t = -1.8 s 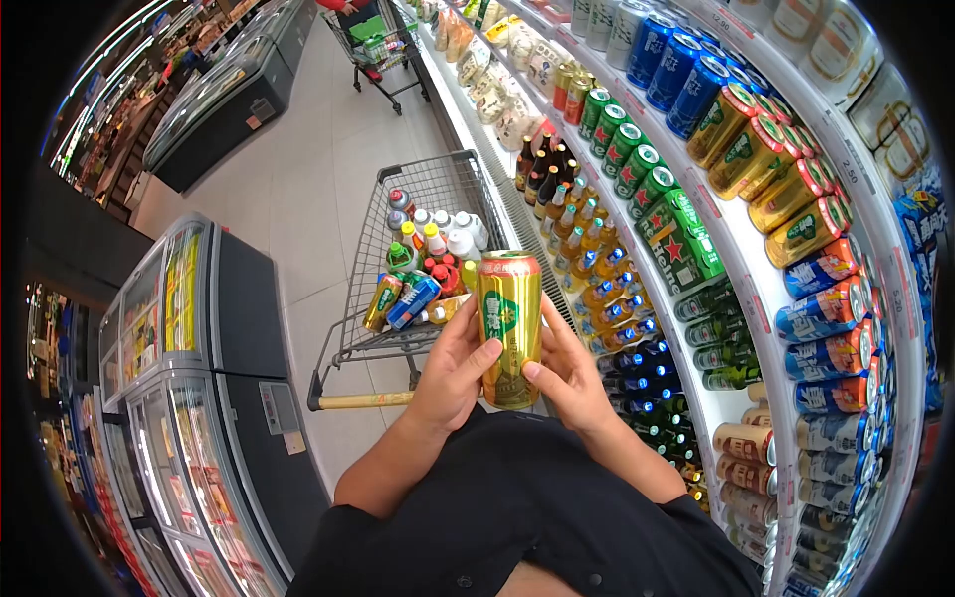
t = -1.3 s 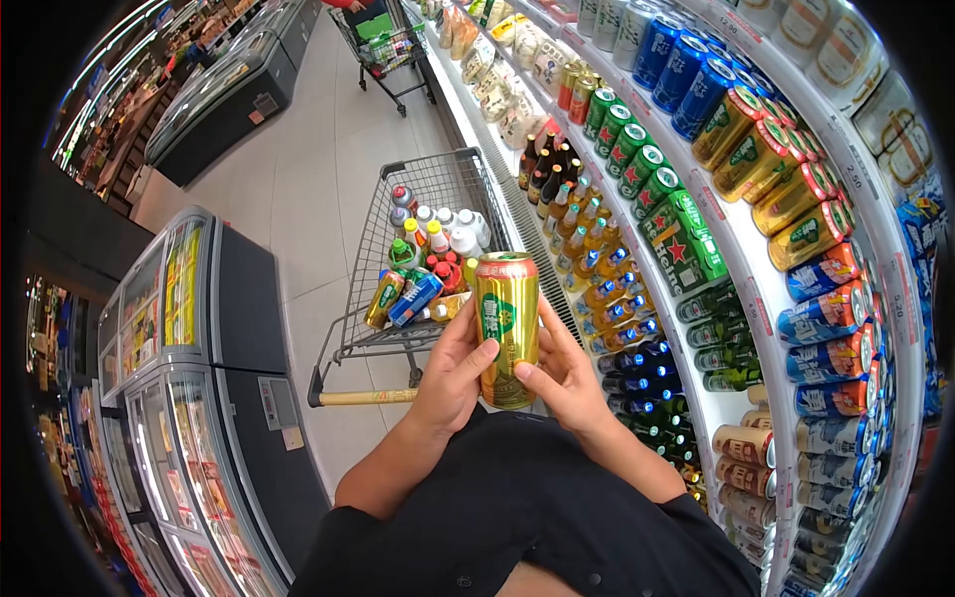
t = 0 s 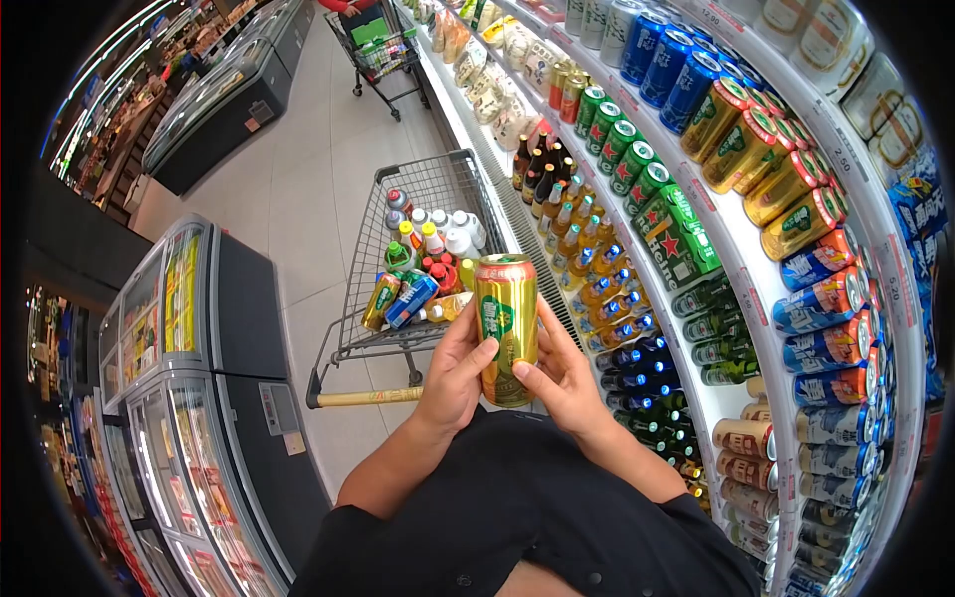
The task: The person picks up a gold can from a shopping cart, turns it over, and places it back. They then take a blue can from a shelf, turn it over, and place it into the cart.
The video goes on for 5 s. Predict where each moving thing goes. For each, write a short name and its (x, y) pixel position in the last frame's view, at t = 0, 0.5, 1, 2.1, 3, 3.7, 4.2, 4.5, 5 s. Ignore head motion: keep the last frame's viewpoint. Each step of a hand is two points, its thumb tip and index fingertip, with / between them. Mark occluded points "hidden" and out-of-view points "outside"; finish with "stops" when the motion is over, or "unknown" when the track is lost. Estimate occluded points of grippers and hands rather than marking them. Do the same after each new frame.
right hand: (517, 369)/(538, 296) (518, 364)/(541, 294) (509, 370)/(539, 296) (488, 381)/(526, 295) (488, 379)/(530, 293) (491, 383)/(523, 298) (502, 374)/(527, 297) unknown

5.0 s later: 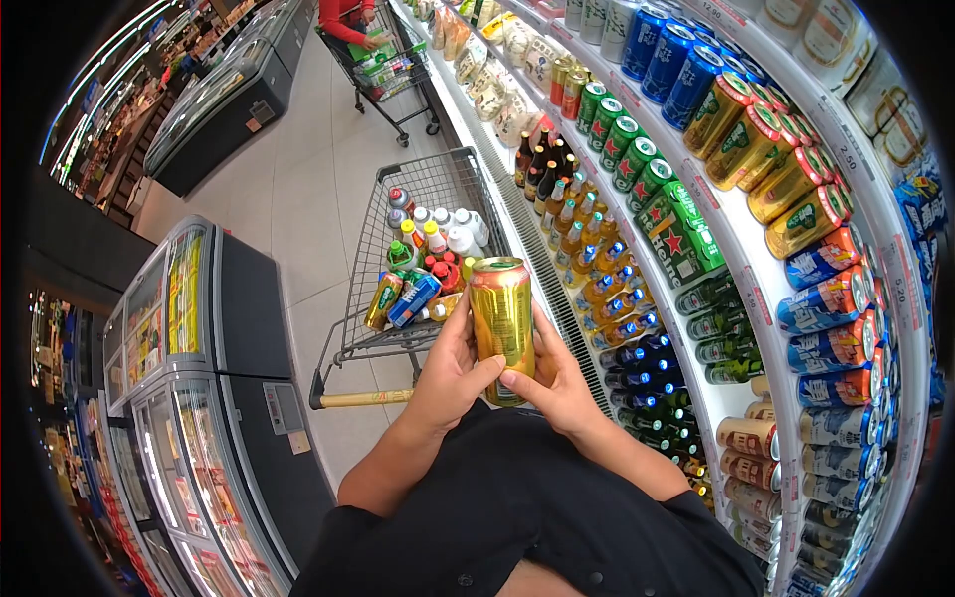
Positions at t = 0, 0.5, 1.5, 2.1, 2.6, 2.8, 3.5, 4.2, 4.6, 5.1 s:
gold beer can with green logo: (503, 328) (493, 332) (484, 336) (469, 340) (466, 333) (461, 335) (470, 339) (435, 260) (481, 265) (481, 260)
left hand: (504, 361)/(486, 281) (485, 322)/(457, 267) (459, 313)/(457, 261) (448, 319)/(448, 266) (464, 343)/(449, 292) (462, 346)/(447, 293) (465, 349)/(463, 304) (453, 268)/(434, 252) (480, 281)/(462, 261) (460, 290)/(462, 270)

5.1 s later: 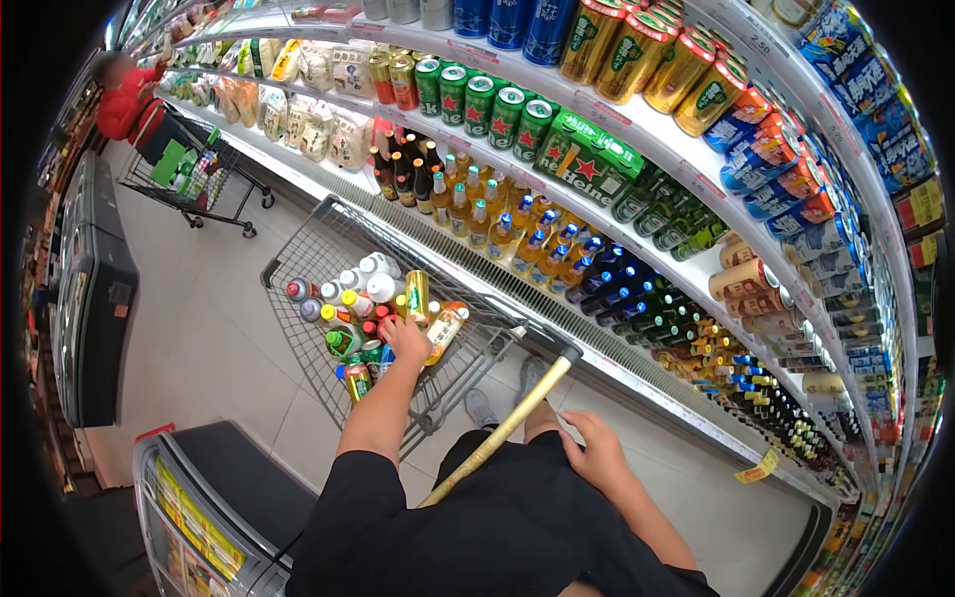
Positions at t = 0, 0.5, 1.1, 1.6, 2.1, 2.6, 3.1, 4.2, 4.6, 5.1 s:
gold beer can with green logo: (633, 60) (633, 60) (633, 60) (634, 53) (674, 125) (572, 319) (581, 333) (571, 365) (570, 370) (560, 356)
left hand: (421, 336)/(409, 317) (439, 385)/(425, 364) (471, 405)/(459, 391) (492, 401)/(484, 389) (505, 393)/(495, 377) (566, 355)/(520, 291) (579, 356)/(538, 297) (563, 380)/(549, 323) (555, 385)/(548, 327) (541, 370)/(534, 320)
right hand: (566, 434)/(566, 414) (556, 368)/(552, 354) (630, 80)/(673, 65) (616, 59)/(657, 59) (648, 148)/(689, 112) (581, 348)/(573, 265) (600, 359)/(583, 280) (582, 428)/(603, 306) (585, 432)/(603, 310) (581, 418)/(582, 309)

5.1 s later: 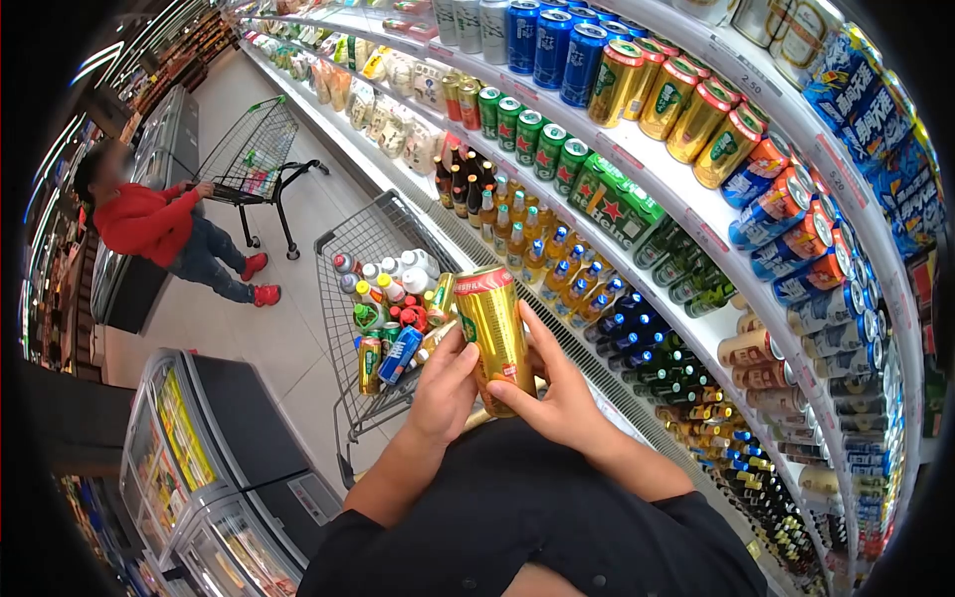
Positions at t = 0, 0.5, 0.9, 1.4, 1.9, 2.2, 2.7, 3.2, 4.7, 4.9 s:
left hand: (470, 342)/(485, 307) (485, 344)/(465, 296) (482, 349)/(461, 299) (482, 352)/(461, 302) (488, 363)/(470, 304) (486, 361)/(471, 303) (491, 365)/(471, 303) (478, 346)/(466, 296) (464, 342)/(461, 299) (468, 345)/(463, 299)
right hand: (492, 393)/(524, 306) (487, 396)/(526, 308) (489, 394)/(524, 312) (491, 396)/(522, 316) (499, 387)/(519, 312) (501, 388)/(515, 311) (498, 384)/(523, 311) (489, 381)/(520, 305) (483, 393)/(503, 316) (483, 395)/(505, 316)

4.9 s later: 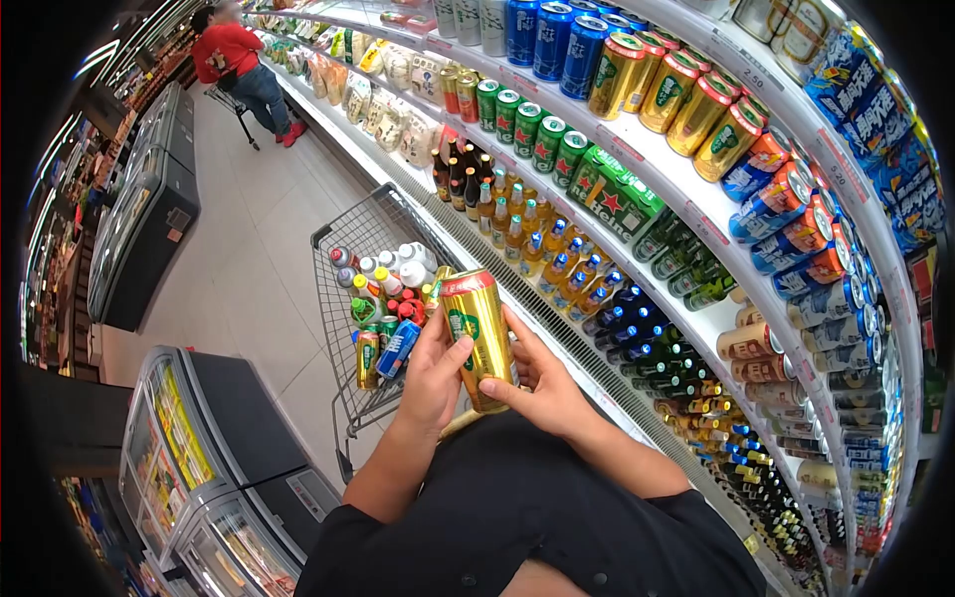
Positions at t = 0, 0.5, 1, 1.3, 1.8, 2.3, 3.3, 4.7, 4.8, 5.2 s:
left hand: (470, 337)/(464, 291) (477, 365)/(459, 297) (473, 369)/(453, 301) (473, 367)/(452, 303) (473, 365)/(463, 308) (463, 362)/(453, 300) (464, 357)/(461, 298) (485, 353)/(467, 295) stops
right hand: (485, 388)/(507, 307) (481, 391)/(507, 311) (483, 390)/(503, 316) (478, 396)/(501, 318) (468, 411)/(505, 316) (477, 398)/(504, 312) stops

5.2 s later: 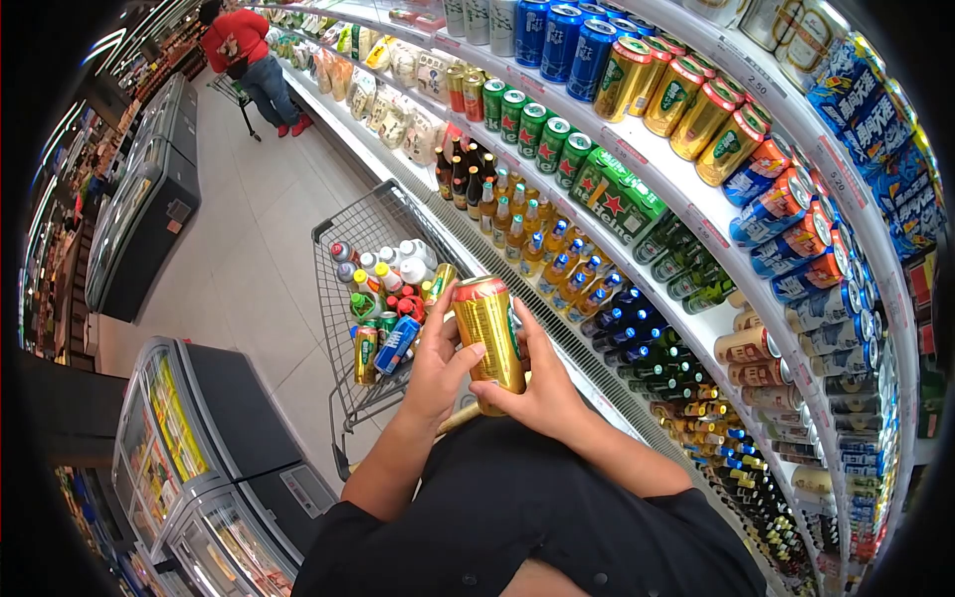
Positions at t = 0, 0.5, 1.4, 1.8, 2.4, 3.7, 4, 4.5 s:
gold beer can with green logo: (489, 343) (488, 343) (492, 337) (492, 335) (493, 348) (408, 275) (415, 280) (421, 282)
left hand: (481, 348)/(457, 284) (481, 350)/(457, 285) (492, 352)/(459, 279) (494, 353)/(460, 279) (493, 373)/(470, 315) (412, 283)/(392, 290) (420, 291)/(397, 292) (425, 311)/(404, 294)
right hand: (477, 390)/(521, 301) (475, 390)/(520, 300) (483, 383)/(523, 299) (486, 380)/(522, 297) (517, 375)/(508, 318) (508, 403)/(505, 370) (525, 418)/(521, 392) (519, 420)/(516, 396)

